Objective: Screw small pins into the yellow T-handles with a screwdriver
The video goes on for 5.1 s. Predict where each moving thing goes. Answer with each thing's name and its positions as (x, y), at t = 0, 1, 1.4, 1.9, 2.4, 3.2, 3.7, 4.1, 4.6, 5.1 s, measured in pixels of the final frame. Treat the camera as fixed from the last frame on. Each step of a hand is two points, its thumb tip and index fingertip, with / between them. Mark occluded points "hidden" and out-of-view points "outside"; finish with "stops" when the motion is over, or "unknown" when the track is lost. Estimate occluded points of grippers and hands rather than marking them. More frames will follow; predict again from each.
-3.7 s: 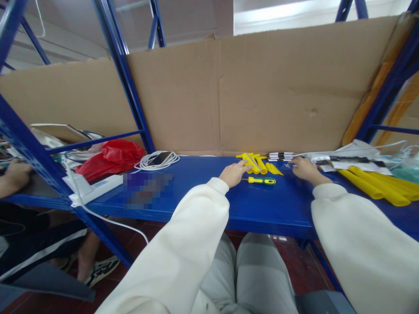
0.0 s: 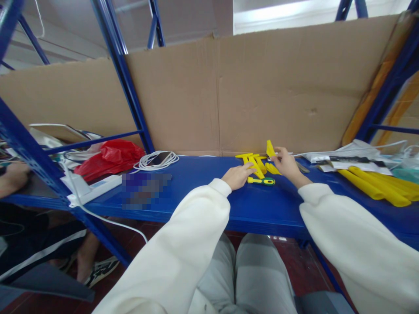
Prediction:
yellow T-handle: (261, 164) (261, 164) (252, 160) (253, 159) (269, 156) (260, 164) stops
yellow T-handle: (246, 160) (246, 160) (246, 160) (246, 160) (246, 160) (236, 156) (241, 160) stops
small yellow clamp plate: (270, 150) (272, 168) stops
left hand: (245, 175)/(255, 171) (245, 175)/(256, 169) (243, 170)/(253, 159) (244, 171)/(257, 161) (254, 184)/(266, 181) (240, 168)/(246, 162) (246, 170)/(247, 168) (244, 173)/(247, 167) (246, 174)/(249, 172) (245, 173)/(250, 172)
right hand: (271, 156)/(270, 149) (273, 159)/(270, 159) (254, 168)/(252, 163) (257, 166)/(255, 163) (280, 148)/(277, 146) (267, 163)/(263, 154) (266, 165)/(260, 161) (267, 166)/(261, 165) (317, 160)/(319, 159) (339, 166)/(352, 164)

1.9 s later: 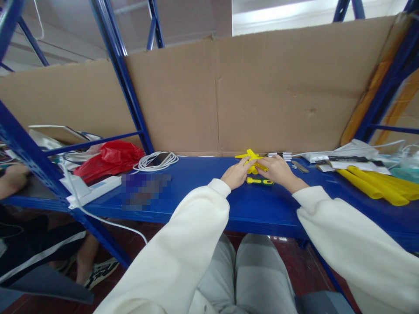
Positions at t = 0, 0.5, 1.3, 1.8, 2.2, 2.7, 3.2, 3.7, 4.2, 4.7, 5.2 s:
yellow T-handle: (253, 160) (268, 156) (259, 164) stops
yellow T-handle: (245, 161) (245, 161) (236, 156) (241, 161) stops
yellow T-handle with blade: hidden hidden hidden hidden hidden hidden hidden (391, 189) (328, 155) (262, 162) (256, 162)
black and white card sleeve: hidden hidden hidden hidden hidden hidden hidden (344, 165) (303, 132) (242, 147) (244, 146)
left hand: (243, 171)/(257, 161) (254, 184)/(265, 181) (239, 169)/(246, 162) (245, 171)/(246, 168) (244, 174)/(246, 167) (245, 174)/(249, 172) (245, 173)/(249, 172) (244, 173)/(250, 173) (249, 166)/(249, 152) (247, 158)/(249, 155) (240, 154)/(243, 152)
right hand: (256, 166)/(254, 163) (279, 148)/(277, 146) (266, 163)/(262, 154) (266, 166)/(260, 161) (266, 166)/(260, 165) (316, 160)/(318, 159) (338, 166)/(350, 164) (340, 168)/(352, 165) (308, 142)/(307, 138) (250, 154)/(247, 152) (244, 158)/(247, 153)

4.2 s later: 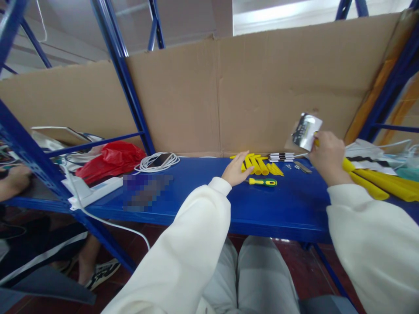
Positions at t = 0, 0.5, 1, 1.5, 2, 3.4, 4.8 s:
yellow T-handle with blade: (333, 155) (265, 162) (258, 163) (255, 168) (256, 169) (247, 163) (224, 157)
black and white card sleeve: (306, 132) (244, 147) (246, 146) (239, 146) (243, 147) (240, 153) (257, 151)
left hand: (251, 167)/(251, 152) (249, 159)/(251, 155) (242, 154)/(245, 153) (234, 148)/(237, 148) (237, 143)/(246, 149) (231, 146)/(237, 149) (219, 151)/(217, 152)
right hand: (312, 142)/(310, 138) (252, 155)/(249, 152) (246, 158)/(249, 153) (245, 160)/(246, 153) (245, 155)/(252, 154) (247, 152)/(252, 156) (268, 150)/(274, 146)

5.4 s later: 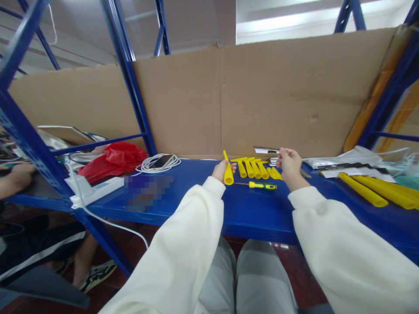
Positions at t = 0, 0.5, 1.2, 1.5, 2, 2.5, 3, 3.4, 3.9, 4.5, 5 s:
yellow T-handle with blade: (228, 170) (233, 175) (231, 176) (226, 179) (224, 182) (226, 183) stops
black and white card sleeve: (266, 150) (278, 153) (281, 157) stops
green and yellow screwdriver: (262, 186) (262, 186) (262, 186) (261, 186) (264, 174) stops
left hand: (229, 163)/(233, 160) (234, 164)/(236, 162) (234, 165)/(238, 165) (234, 167)/(234, 168) (234, 174)/(232, 174) (235, 173)/(236, 174) stops
right hand: (278, 147)/(282, 151) (286, 152)/(288, 148) (258, 175)/(262, 178) (257, 190)/(258, 187) (260, 177)/(258, 174) (261, 176)/(257, 173) (261, 176)/(258, 172) (261, 176)/(258, 172) (262, 176)/(258, 171) (264, 176)/(264, 171) (265, 175)/(263, 170)

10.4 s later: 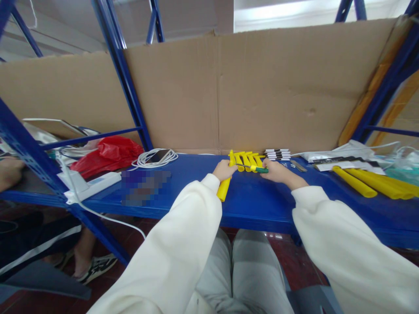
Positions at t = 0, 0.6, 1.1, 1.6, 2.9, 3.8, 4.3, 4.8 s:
green and yellow screwdriver: (261, 169) (261, 168) (261, 169) (262, 169) (262, 172) (257, 177) stops
left hand: (235, 168)/(235, 171) (234, 167)/(235, 171) (235, 168)/(235, 171) (235, 168)/(235, 172) (236, 168)/(236, 172) (246, 173)/(246, 175) stops
right hand: (262, 174)/(260, 168) (261, 172)/(260, 171) (261, 173)/(260, 171) (262, 173)/(260, 171) (262, 177)/(258, 175) (250, 166)/(250, 168) stops

